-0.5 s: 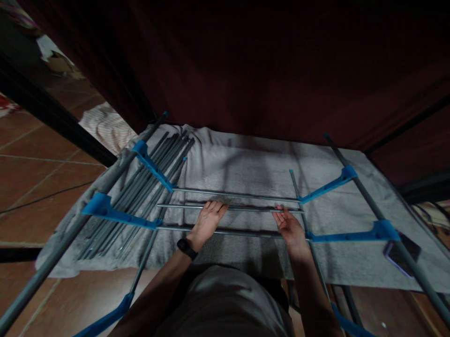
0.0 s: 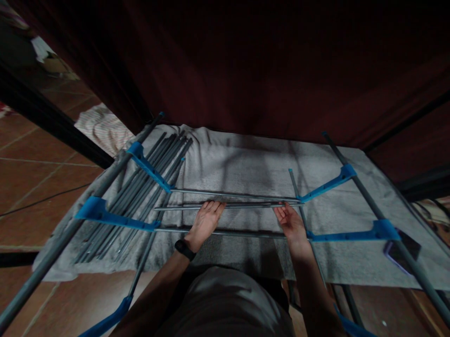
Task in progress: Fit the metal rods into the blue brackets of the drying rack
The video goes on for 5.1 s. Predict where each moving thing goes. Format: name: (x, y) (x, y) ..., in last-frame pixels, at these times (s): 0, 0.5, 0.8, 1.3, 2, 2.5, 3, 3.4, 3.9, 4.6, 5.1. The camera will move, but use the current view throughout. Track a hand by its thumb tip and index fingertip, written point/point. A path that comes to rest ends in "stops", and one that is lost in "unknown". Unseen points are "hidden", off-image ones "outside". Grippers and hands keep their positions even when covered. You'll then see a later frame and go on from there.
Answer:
gray metal rod: (228, 206) (231, 205) (232, 203) (232, 202) (232, 199) (232, 197) (230, 192) (231, 192) (230, 193) (232, 190) (235, 187)
left hand: (217, 212)/(226, 205) (218, 211)/(226, 204) (220, 210)/(227, 203) (220, 207)/(229, 200) (221, 205)/(228, 198) (222, 201)/(229, 195) (221, 195)/(230, 190) (222, 195)/(231, 190) (221, 196)/(231, 192) (225, 193)/(231, 188) (227, 191)/(232, 188)
right hand: (284, 202)/(287, 206) (287, 199)/(290, 203) (287, 195)/(291, 199) (289, 195)/(293, 199) (290, 194)/(294, 198) (309, 203)/(318, 200) (307, 202)/(314, 194) (306, 202)/(314, 194) (304, 201)/(314, 195) (267, 201)/(265, 189) (264, 196)/(260, 188)

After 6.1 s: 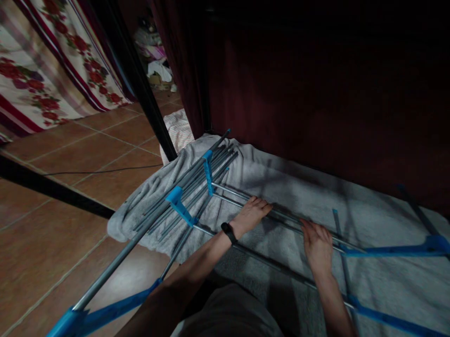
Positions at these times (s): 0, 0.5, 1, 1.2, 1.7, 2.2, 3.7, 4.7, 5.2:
left hand: (264, 211)/(272, 209) (263, 213)/(272, 210) (263, 214)/(272, 211) (263, 213)/(271, 210) (255, 213)/(265, 209) (215, 190)/(209, 181) (214, 189)/(215, 185) stops
right hand: (303, 231)/(300, 220) (304, 232)/(299, 221) (303, 232)/(299, 221) (304, 232)/(298, 221) (304, 232)/(298, 221) (274, 219)/(269, 210) (252, 206)/(249, 206) (252, 206)/(247, 201) (350, 264)/(363, 262)

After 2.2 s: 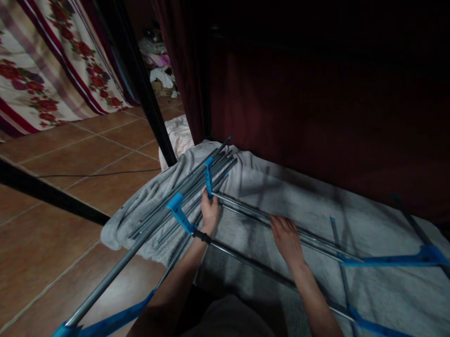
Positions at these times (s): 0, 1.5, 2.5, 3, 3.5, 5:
right hand: (273, 226)/(268, 217) (252, 213)/(248, 213) (251, 213)/(246, 208) (348, 273)/(361, 272) (359, 252)/(362, 257) (306, 238)/(299, 229)

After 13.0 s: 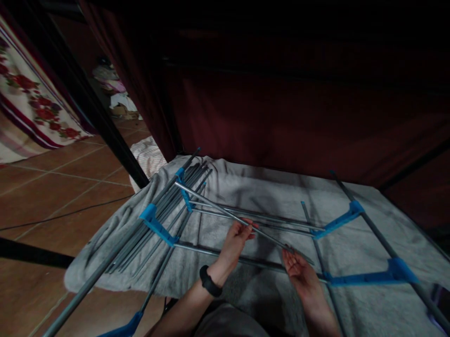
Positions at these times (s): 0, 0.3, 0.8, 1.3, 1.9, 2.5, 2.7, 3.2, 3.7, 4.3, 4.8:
gray metal rod: (247, 225) (242, 215) (236, 163) (289, 163) (295, 196) (251, 233) (250, 239) (256, 241) (259, 243) (260, 241) (262, 237)
left hand: (255, 225)/(251, 224) (260, 224)/(257, 221) (249, 209)/(249, 205) (252, 212)/(256, 203) (245, 220)/(251, 217) (219, 235)/(232, 230) (221, 239)/(234, 235) (214, 237)/(224, 234) (213, 237)/(218, 232) (217, 231)/(218, 224) (213, 207)/(210, 205)
right hand: (292, 253)/(294, 250) (278, 250)/(281, 247) (277, 255)/(279, 249) (283, 257)/(285, 251) (288, 258)/(290, 252) (292, 254)/(292, 250) (293, 253)/(295, 252) (300, 254)/(302, 251) (303, 253)/(304, 251) (307, 252)/(308, 252) (308, 239)/(309, 236)

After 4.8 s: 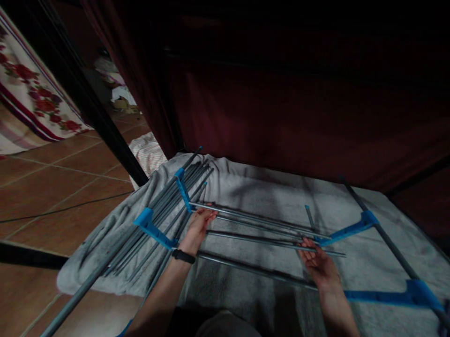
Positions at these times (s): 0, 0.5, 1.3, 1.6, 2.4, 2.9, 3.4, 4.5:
gray metal rod: (256, 218) (259, 210) (256, 204) stops
gray metal rod: (264, 242) (271, 232) (268, 235) (267, 240) (248, 233) (252, 235) hidden hidden
drying rack frame with blue brackets: (250, 269) (252, 258) (250, 248) (250, 247) (250, 247) (250, 247) hidden hidden
left hand: (214, 209)/(211, 207) (218, 200)/(214, 200) (217, 199)/(216, 199) (233, 228)/(235, 225) (214, 227)/(222, 225) (212, 230)/(220, 220) (212, 264)/(224, 253) (211, 263)/(223, 248)
right hand: (312, 247)/(313, 243) (314, 232)/(314, 225) (311, 241)/(313, 237) (315, 252)/(319, 249) (311, 252)/(315, 255) (307, 254)/(312, 257) unknown

